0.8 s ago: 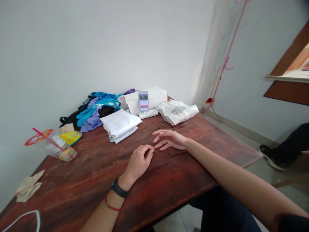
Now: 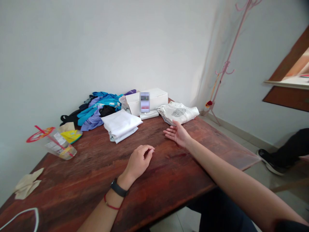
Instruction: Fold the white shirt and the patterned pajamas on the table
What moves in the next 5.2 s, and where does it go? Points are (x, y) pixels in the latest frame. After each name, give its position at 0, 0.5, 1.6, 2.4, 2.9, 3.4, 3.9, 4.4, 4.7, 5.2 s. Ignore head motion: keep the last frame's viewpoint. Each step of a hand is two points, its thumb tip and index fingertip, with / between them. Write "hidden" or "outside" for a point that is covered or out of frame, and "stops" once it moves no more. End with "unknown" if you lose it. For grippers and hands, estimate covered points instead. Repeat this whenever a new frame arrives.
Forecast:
white patterned pajama top: (178, 111) (178, 111) (177, 112) (177, 110) (159, 138) (149, 140) (147, 137) (145, 138) (144, 142) (142, 145)
left hand: (154, 150)/(156, 152) (154, 151)/(156, 152) (151, 151)/(155, 152) (149, 145)/(155, 145) (139, 140)/(149, 138) unknown
right hand: (173, 121)/(171, 126) (181, 117)/(181, 121) (185, 113)/(180, 115) (184, 112)/(178, 108) (179, 131)/(170, 132) (165, 133)/(160, 134) (161, 129)/(155, 133) (159, 133)/(157, 128) (160, 133)/(161, 125) (159, 141)/(155, 133)

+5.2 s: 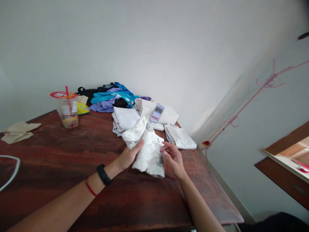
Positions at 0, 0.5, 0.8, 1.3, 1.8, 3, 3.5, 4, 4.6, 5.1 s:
white patterned pajama top: (146, 148) (151, 153) (151, 153) (151, 154) (152, 155) (153, 165) (150, 170) (147, 168) (151, 181) (112, 209)
left hand: (144, 139)/(149, 135) (155, 168)/(161, 148) (156, 168)/(161, 154) (155, 168)/(161, 153) (156, 168)/(160, 154) (113, 119)/(122, 118) (123, 124)/(126, 123) (113, 118)/(118, 117) (94, 124)/(98, 121) (126, 88)/(140, 104)
right hand: (163, 152)/(163, 144) (154, 170)/(157, 151) (153, 169)/(157, 157) (157, 159)/(162, 162) (159, 156)/(162, 163) (195, 172)/(193, 175) (171, 174)/(170, 158) (195, 160)/(192, 158) (208, 191)/(205, 180) (195, 225)/(190, 224)

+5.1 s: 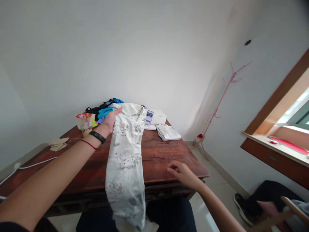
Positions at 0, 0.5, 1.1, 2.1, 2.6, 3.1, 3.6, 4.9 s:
white patterned pajama top: (126, 164) (146, 177) (153, 154) (151, 166) (151, 168) (144, 160) (140, 161) (139, 170)
left hand: (124, 108)/(132, 114) (156, 139)/(149, 142) (152, 148)/(148, 146) (148, 149)/(147, 154) (153, 163)/(149, 159) (129, 148)/(129, 146) (123, 171)/(128, 165) (119, 170)/(121, 161)
right hand: (168, 170)/(168, 172) (167, 146)/(155, 147) (159, 130)/(154, 131) (151, 145)/(153, 139) (159, 150)/(156, 150) (156, 154)/(154, 153) (143, 172)/(142, 161) (163, 166)/(161, 161)

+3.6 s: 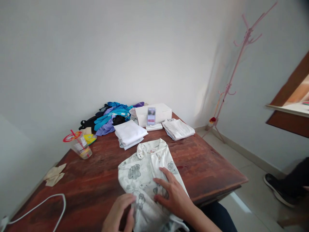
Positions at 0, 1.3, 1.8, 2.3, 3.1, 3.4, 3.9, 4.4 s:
white patterned pajama top: (151, 184) (153, 197) (153, 194) (143, 192) (155, 190) (153, 191) (153, 187) (154, 192)
left hand: (130, 210)/(134, 201) (126, 203)/(127, 189) (119, 190)/(124, 181) (103, 192)/(78, 181) (101, 205)/(96, 190) (115, 212)/(118, 198) (138, 188)/(140, 179) (138, 189)/(140, 180)
right hand: (158, 198)/(154, 181) (182, 183)/(178, 175) (185, 173)/(185, 158) (157, 207)/(152, 199) (194, 190)/(187, 185) (175, 178)/(170, 169) stops

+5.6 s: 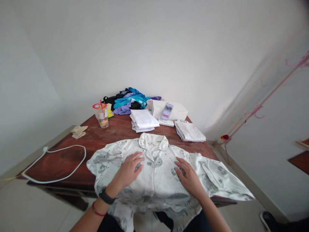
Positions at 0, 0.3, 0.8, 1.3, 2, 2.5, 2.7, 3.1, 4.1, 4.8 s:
white patterned pajama top: (154, 174) (154, 174) (154, 174) (154, 174) (154, 174) (153, 175) (154, 176) (153, 177) (156, 165) (154, 171)
left hand: (141, 165)/(145, 160) (141, 167)/(144, 163) (141, 170)/(145, 169) (142, 164)/(145, 160) (142, 164)/(144, 160) (141, 164)/(144, 162) (141, 165)/(144, 162) (141, 164)/(143, 160) (146, 147)/(148, 144) (104, 198)/(109, 187)
right hand: (177, 169)/(174, 163) (178, 168)/(176, 166) (179, 165)/(178, 161) (182, 164)/(178, 162) (192, 161)/(185, 161) (196, 162)/(190, 161) (195, 163)/(190, 161) (195, 163)/(190, 161) (181, 151)/(179, 149) (215, 208)/(210, 208)

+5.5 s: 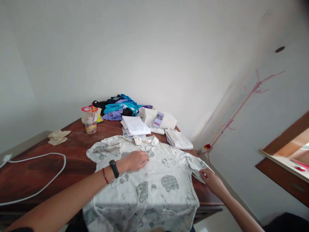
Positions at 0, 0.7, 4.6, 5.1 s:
white patterned pajama top: (146, 180) (147, 180) (145, 178) (152, 177)
left hand: (147, 163)/(149, 165) (140, 153)/(144, 154) (126, 151)/(128, 141) (156, 165)/(158, 156)

